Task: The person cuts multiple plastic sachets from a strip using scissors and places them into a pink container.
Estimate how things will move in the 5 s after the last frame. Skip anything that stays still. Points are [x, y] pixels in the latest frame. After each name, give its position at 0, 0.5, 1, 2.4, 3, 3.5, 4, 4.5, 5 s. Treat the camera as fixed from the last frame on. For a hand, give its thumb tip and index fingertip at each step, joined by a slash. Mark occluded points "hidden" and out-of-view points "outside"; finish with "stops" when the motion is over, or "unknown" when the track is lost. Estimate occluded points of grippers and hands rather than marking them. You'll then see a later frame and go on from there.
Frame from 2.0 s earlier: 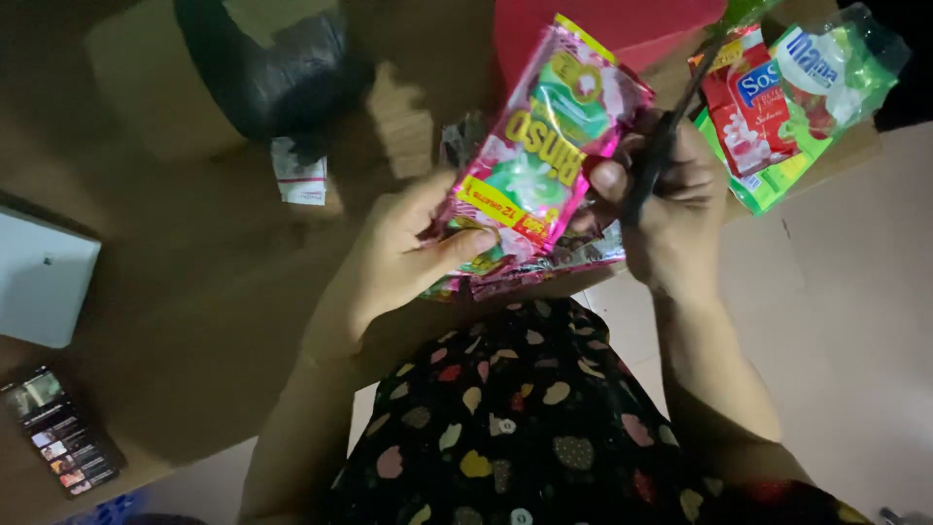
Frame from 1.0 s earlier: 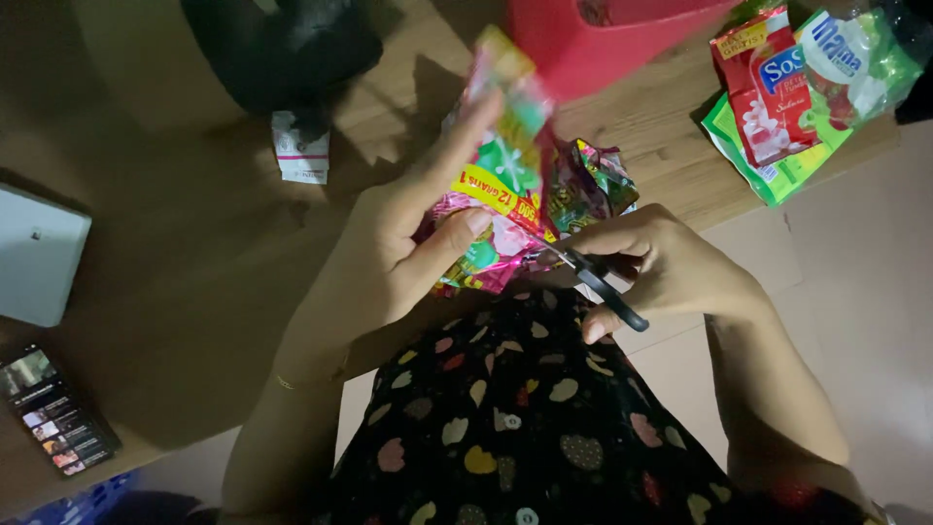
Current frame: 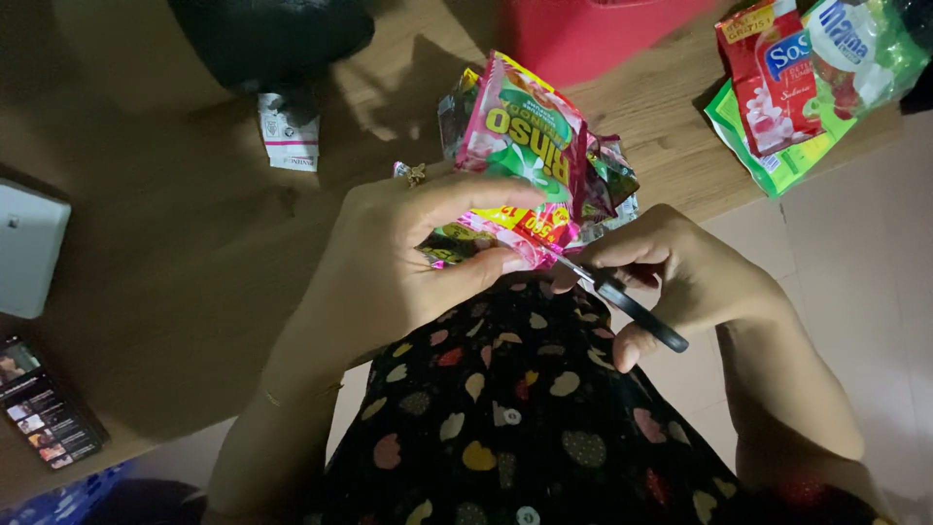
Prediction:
black-handled scissors: [606, 292] [603, 287] [605, 294] [579, 281] [561, 275] [621, 261] [624, 190] outside outside
pink Rinso sachet: [525, 143] [527, 145] [541, 157] [558, 182] [551, 204] [526, 183] [563, 304] outside outside
pink Rinso sachet: [466, 242] [466, 240] [481, 247] [499, 262] [494, 266] [479, 267] [485, 299] [421, 168] [418, 146]
left hand: [516, 259]/[538, 196] [513, 251]/[540, 191] [524, 263]/[553, 196] [542, 292]/[554, 200] [533, 305]/[546, 210] [503, 300]/[510, 182] [505, 336]/[553, 286] [426, 183]/[404, 136] [412, 199]/[406, 177]
right hand: [626, 379]/[565, 288] [617, 369]/[576, 293] [615, 379]/[584, 307] [589, 361]/[545, 259] [569, 347]/[527, 236] [622, 326]/[629, 262] [590, 261]/[560, 209] outside outside

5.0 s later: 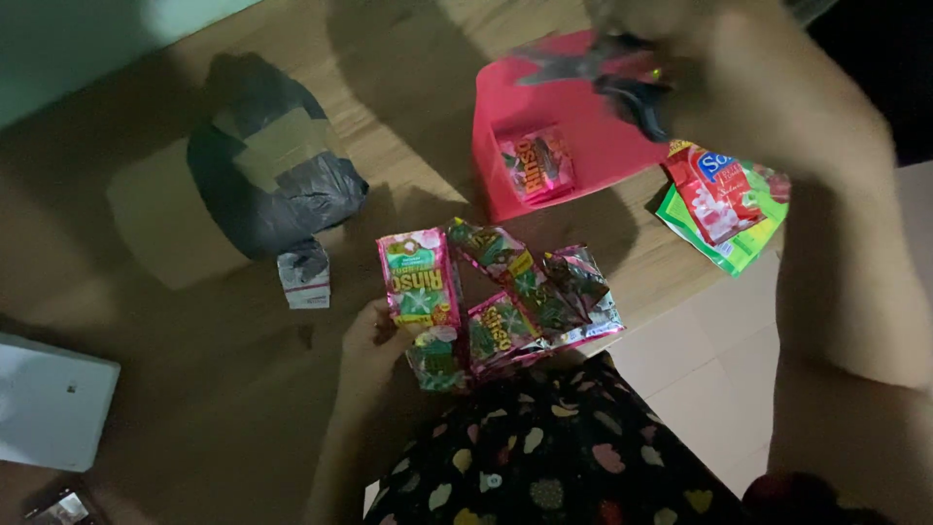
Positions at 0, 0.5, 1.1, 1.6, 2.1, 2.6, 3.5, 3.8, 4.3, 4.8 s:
black-handled scissors: [605, 73] [599, 337] [579, 386] [572, 377] [583, 380] [588, 383] [576, 377] [575, 384] [571, 382] [566, 381]
pink Rinso sachet: [417, 280] [429, 243] [492, 268] [478, 269] [481, 290] [493, 316] [491, 319] [490, 317] [492, 310] [505, 306]
pink Rinso sachet: [434, 357] [415, 354] [440, 400] [442, 385] [447, 370] [454, 374] [442, 370] [446, 370] [449, 376] [459, 380]
left hand: [416, 324]/[410, 305] [403, 315]/[400, 306] [445, 336]/[451, 318] [444, 339]/[455, 292] [470, 363]/[470, 318] [471, 372]/[471, 302] [466, 371]/[465, 300] [467, 374]/[474, 305] [472, 378]/[479, 309] [485, 383]/[495, 316]
right hand: [645, 108]/[609, 44] [583, 371]/[555, 317] [581, 450]/[547, 383] [573, 440]/[562, 379] [590, 449]/[566, 388] [594, 451]/[580, 388] [587, 446]/[587, 385] [591, 461]/[582, 395] [586, 456]/[580, 389] [580, 460]/[536, 379]

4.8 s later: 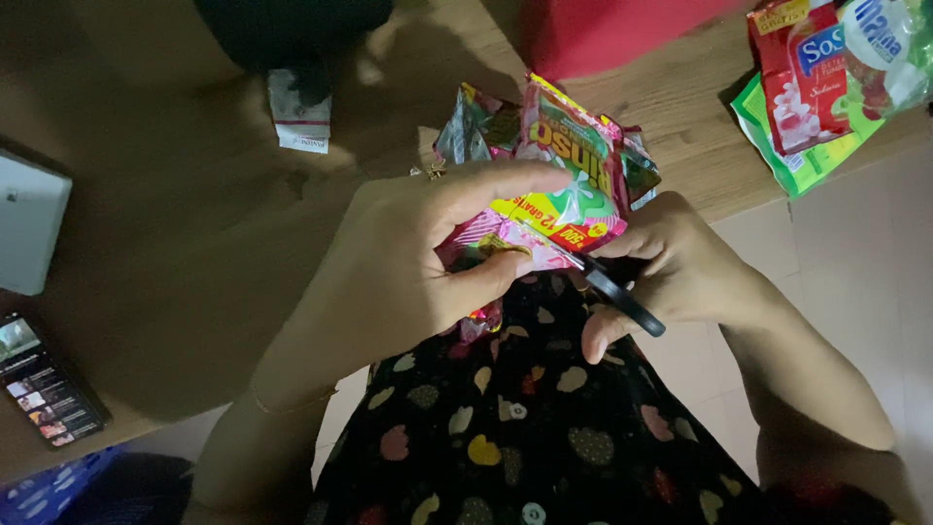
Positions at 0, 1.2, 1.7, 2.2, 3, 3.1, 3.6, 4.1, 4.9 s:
black-handled scissors: [601, 280] [570, 277] [710, 134] outside [609, 175] [592, 160] [582, 165] [610, 177] [657, 159]
pink Rinso sachet: [569, 163] [588, 201] [618, 231] outside outside stops
pink Rinso sachet: [488, 248] [500, 264] [511, 280] [471, 194] [465, 147] [452, 140] [420, 108] [453, 108] [393, 3]
crumpled strip of Rinso sachets: [488, 134] [488, 134] [488, 134] [488, 134] [488, 134] [548, 176] [534, 167] [547, 165] [545, 183]
left hand: [519, 259]/[559, 169] [529, 292]/[560, 186] [538, 297]/[592, 255] [479, 181]/[475, 136] [483, 106]/[457, 72] [469, 87]/[437, 42] [384, 23]/outside [467, 160]/[375, 1] [385, 47]/outside
right hand: [595, 366]/[564, 271] [582, 349]/[554, 261] [646, 203]/[666, 110] outside [555, 224]/[561, 128] [525, 243]/[530, 153] [497, 230]/[530, 141] [506, 224]/[557, 138] [548, 209]/[591, 148]

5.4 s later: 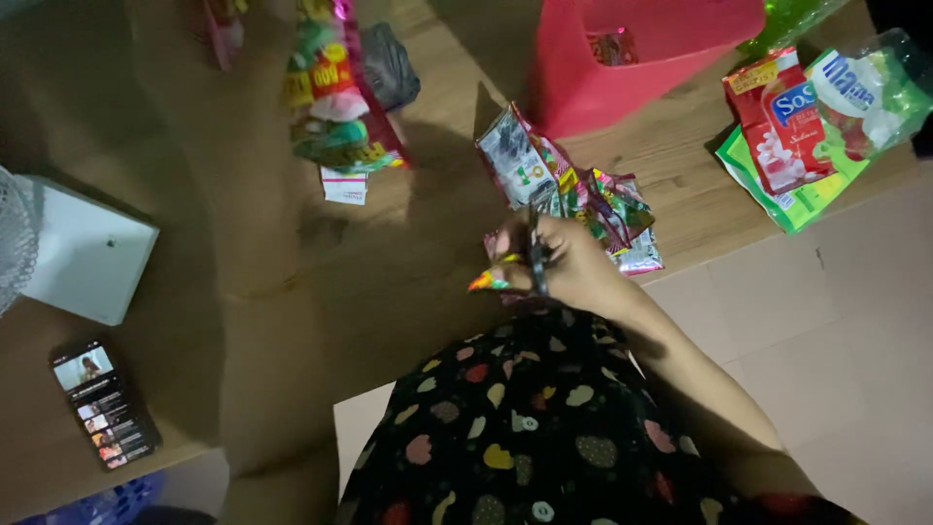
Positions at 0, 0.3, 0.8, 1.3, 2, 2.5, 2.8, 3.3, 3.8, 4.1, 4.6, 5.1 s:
black-handled scissors: [535, 255] [603, 220] [691, 154] [658, 251] [648, 307] [642, 318] [637, 318] [635, 322] [628, 332] [622, 324] [611, 331] [593, 321]
pink Rinso sachet: [321, 36] [437, 94] [572, 140] [488, 149] [501, 153] [558, 147] [561, 153] [567, 158] [580, 167] [574, 160] [590, 172] [592, 176]
pink Rinso sachet: [347, 128] [425, 213] [490, 280] [473, 266] [481, 292] [485, 301] [483, 305] [486, 306] [495, 313] [493, 309] [500, 310] [502, 308]
crumpled strip of Rinso sachets: [561, 204] [589, 224] stops
left hand: [291, 25]/[247, 5] [425, 104]/[421, 74] [515, 244]/[503, 187] [479, 225]/[454, 158] [506, 261]/[502, 204] [516, 283]/[528, 203] [520, 290]/[531, 207] [519, 288]/[529, 210] [529, 300]/[548, 213] [526, 294]/[543, 210] [537, 302]/[558, 224] [541, 309]/[558, 229]
right hand: [502, 278]/[511, 250] [554, 259]/[561, 162] [594, 175]/[624, 130] [607, 290]/[624, 161] [636, 367]/[623, 298] [647, 390]/[611, 299] [639, 397]/[599, 302] [642, 409]/[589, 310] [638, 419]/[615, 337] [632, 402]/[618, 343] [610, 402]/[591, 333] [589, 394]/[543, 302]

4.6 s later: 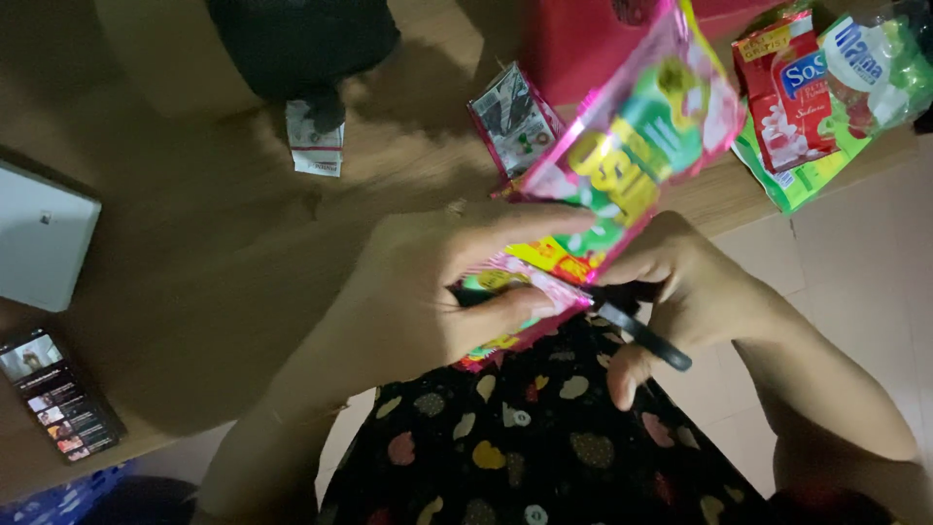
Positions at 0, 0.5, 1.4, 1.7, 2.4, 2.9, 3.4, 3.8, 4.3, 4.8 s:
black-handled scissors: [620, 321] [604, 311] [581, 268] [568, 267] [551, 246] [755, 151] outside outside outside outside
pink Rinso sachet: [630, 153] [629, 158] [593, 149] [594, 153] [556, 93] outside [420, 51] outside outside [695, 29]
pink Rinso sachet: [510, 306] [511, 302] [494, 267] [494, 270] [476, 251] [591, 146] outside [730, 9] hidden hidden
left hand: [554, 301]/[585, 214] [558, 307]/[583, 217] [510, 243]/[564, 185] [516, 259]/[567, 191] [481, 248]/[527, 143] [453, 167]/[439, 78] [376, 125]/[353, 100] [471, 84]/[479, 45] [695, 15]/[689, 28] [614, 68]/[604, 73]
right hand: [615, 396]/[598, 322] [595, 389]/[549, 288] [567, 329]/[551, 264] [557, 329]/[519, 242] [541, 311]/[531, 249] [669, 189]/[711, 118] outside outside outside [893, 150]/outside

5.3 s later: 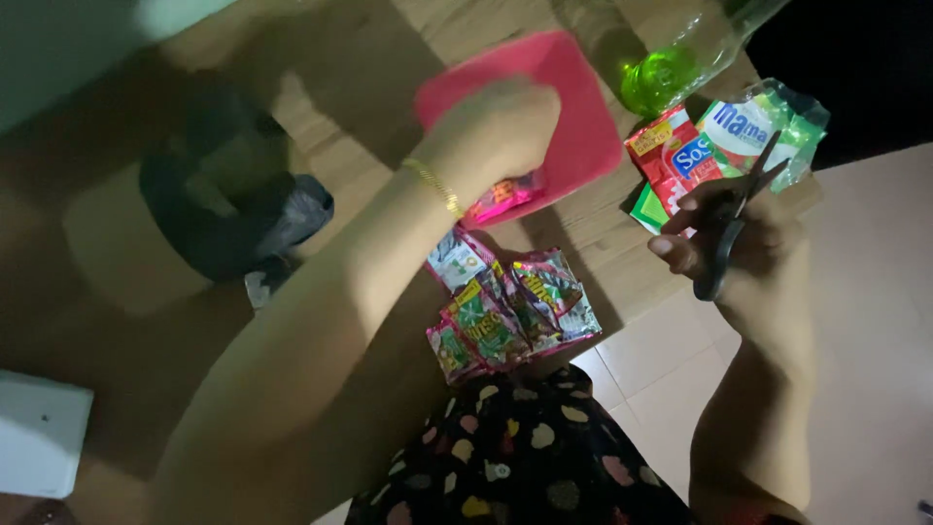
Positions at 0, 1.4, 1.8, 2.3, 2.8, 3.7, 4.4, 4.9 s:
black-handled scissors: [732, 219] [524, 326] [534, 317] [540, 304] [553, 383] [558, 383] [548, 397] [535, 391]
short strip of Rinso sachets: [478, 328] [422, 375] [422, 385] [431, 314] [395, 331] [420, 301] [420, 317] [419, 317]
left hand: [523, 140]/[524, 139] [430, 407]/[428, 359] [400, 382]/[389, 359] [356, 361]/[417, 301] [394, 351]/[404, 329] [427, 371]/[420, 333] [430, 392]/[435, 357] [432, 385]/[434, 344]
right hand: [659, 245]/[691, 203] [467, 351]/[476, 303] [479, 334]/[497, 317] [485, 300]/[506, 297] [540, 446]/[505, 334] [564, 432]/[553, 370] [570, 463]/[520, 381] [560, 464]/[515, 384]

